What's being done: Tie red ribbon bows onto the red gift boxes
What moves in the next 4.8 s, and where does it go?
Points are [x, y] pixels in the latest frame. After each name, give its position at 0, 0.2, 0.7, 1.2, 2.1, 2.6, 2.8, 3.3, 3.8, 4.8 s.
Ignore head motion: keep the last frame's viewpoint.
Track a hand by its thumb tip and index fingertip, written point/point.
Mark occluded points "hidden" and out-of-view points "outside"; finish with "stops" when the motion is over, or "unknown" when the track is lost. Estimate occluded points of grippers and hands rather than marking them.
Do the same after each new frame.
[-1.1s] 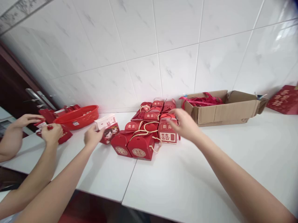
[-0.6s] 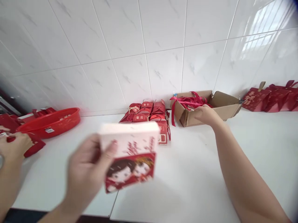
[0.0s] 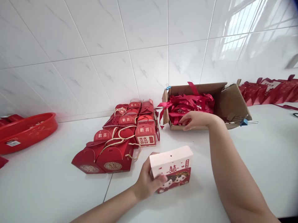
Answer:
red and white gift box with cartoon couple: [172, 170] [176, 175] [178, 178] stops
cardboard box of red ribbons: [204, 107] [201, 108] [196, 111] [199, 112] [204, 114] [204, 114] [204, 115] [204, 114] [204, 115] [182, 112]
gold handle strap: hidden hidden hidden hidden hidden hidden hidden [186, 106] [199, 111] [177, 130]
left hand: [166, 177]/[165, 160] [154, 174]/[166, 167] [163, 138]/[160, 134] unknown
right hand: [185, 129]/[181, 125] [184, 126]/[178, 121] [186, 136]/[182, 135] [176, 121]/[174, 121] [183, 110]/[181, 108] [186, 108]/[183, 109] [189, 101]/[187, 103] [193, 96]/[189, 97] [195, 94]/[195, 93] [171, 114]/[174, 119]

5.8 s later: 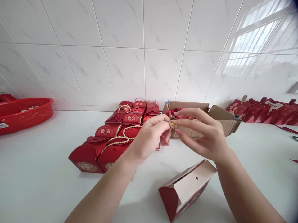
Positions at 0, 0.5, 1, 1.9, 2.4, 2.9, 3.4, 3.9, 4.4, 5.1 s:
red and white gift box with cartoon couple: [186, 190] [186, 190] [186, 190] [173, 155] [170, 153] [170, 151] [170, 150] [168, 149] [167, 150] [168, 151]
gold handle strap: [173, 125] [174, 135] [178, 126] [173, 124] [172, 124] hidden hidden hidden hidden [168, 138]
left hand: [169, 125]/[170, 133] [171, 132]/[172, 142] [178, 130]/[176, 141] [167, 148]/[173, 138] [169, 142]/[164, 139] [165, 140]/[170, 130] [165, 138]/[169, 137] [163, 135]/[164, 135] [164, 133]/[161, 141] [162, 137]/[159, 143]
right hand: [179, 130]/[172, 124] [182, 136]/[174, 137] [189, 136]/[184, 141] [193, 115]/[195, 114] [179, 121]/[177, 120] [179, 118]/[178, 117] [193, 111]/[193, 111] [183, 118]/[182, 119] [176, 135]/[173, 138] [176, 138]/[171, 141]

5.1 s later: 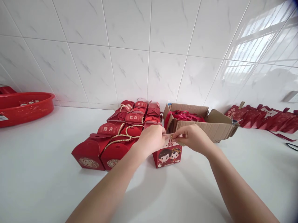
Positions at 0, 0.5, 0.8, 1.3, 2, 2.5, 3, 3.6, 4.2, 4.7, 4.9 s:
red and white gift box with cartoon couple: [168, 151] [169, 150] [174, 153] [169, 151] [174, 152] [168, 151] [170, 149] [164, 153] [165, 162] [165, 168] [166, 169]
gold handle strap: [170, 138] [170, 135] [170, 141] [169, 150] [169, 147] [164, 135] [156, 129] [170, 145] [167, 142] [168, 152] [168, 153]
left hand: [164, 137]/[162, 142] [167, 140]/[164, 139] [173, 139]/[165, 134] [165, 142]/[167, 138] [169, 143]/[167, 137] [158, 132]/[155, 137] [147, 129]/[144, 124] [168, 134]/[166, 135] [165, 137]/[154, 143] [163, 146]/[156, 156] [162, 148]/[158, 160]
right hand: [177, 138]/[173, 141] [172, 135]/[173, 132] [173, 136]/[172, 128] [173, 136]/[172, 127] [175, 137]/[173, 127] [174, 137]/[171, 131] [181, 139]/[180, 134] [186, 147]/[188, 149] [183, 151]/[186, 148] [185, 156]/[189, 153] [185, 157]/[189, 154]

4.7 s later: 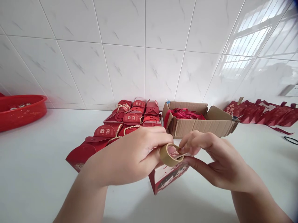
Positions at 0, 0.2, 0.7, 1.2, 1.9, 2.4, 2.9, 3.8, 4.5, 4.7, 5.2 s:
red and white gift box with cartoon couple: [167, 174] [168, 175] [168, 178] [167, 180] [166, 179] [159, 159] [167, 142] [170, 140] [172, 138] [185, 131] [175, 127]
gold handle strap: [169, 155] [169, 157] [171, 163] [167, 170] [163, 164] [180, 162] [180, 160] [181, 157] [180, 160] [182, 162] [188, 177]
left hand: [164, 149]/[157, 162] [163, 151]/[159, 165] [174, 157]/[168, 171] [153, 163]/[160, 177] [155, 159]/[160, 172] [164, 148]/[180, 152] [173, 146]/[184, 157] [171, 141]/[186, 152] [170, 143]/[186, 156] [174, 145]/[189, 157] [179, 152]/[193, 172]
right hand: [188, 159]/[193, 157] [188, 160]/[192, 158] [189, 163]/[193, 162] [189, 167]/[192, 169] [182, 156]/[173, 151] [196, 152]/[194, 156] [190, 146]/[190, 132] [188, 140]/[185, 137] [191, 141]/[192, 147] [193, 143]/[195, 149] [201, 148]/[202, 162]

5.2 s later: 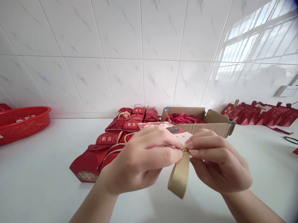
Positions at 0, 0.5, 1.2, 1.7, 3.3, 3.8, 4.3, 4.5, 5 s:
red and white gift box with cartoon couple: [169, 132] [165, 127] [166, 128] [198, 130] [234, 146] stops
gold handle strap: [179, 175] [179, 173] [181, 177] [219, 107] [243, 126] stops
red gift box with red cord handles: hidden hidden hidden [59, 138] [59, 138] [59, 138] [48, 146] [45, 148] [9, 166]
left hand: [172, 154]/[184, 170] [170, 150]/[175, 166] [170, 150]/[173, 167] [166, 144]/[164, 112] [113, 123]/[110, 123] [89, 131]/[71, 127] unknown
right hand: [193, 150]/[192, 162] [192, 150]/[191, 157] [194, 149]/[179, 152] [218, 119]/[216, 117] unknown

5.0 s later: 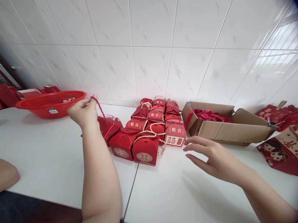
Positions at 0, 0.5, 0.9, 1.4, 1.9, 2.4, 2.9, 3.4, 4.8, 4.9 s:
red gift box with red cord handles: [107, 129] hidden [174, 136] [193, 140] [207, 151] [196, 154] [190, 152] stops
left hand: [97, 96]/[94, 99] [111, 85]/[104, 76] [169, 97]/[162, 75] [171, 106]/[172, 110] [174, 122]/[169, 125] [171, 126]/[160, 133] [169, 121]/[162, 123] [169, 120]/[162, 122] [179, 153]/[180, 143] [180, 155]/[179, 145]
right hand: [191, 155]/[184, 154] [194, 150]/[188, 149] [192, 149]/[184, 134] [236, 120]/[232, 115] [239, 121]/[234, 117] [221, 128]/[220, 122] [214, 126]/[211, 122] [209, 120]/[209, 116] unknown

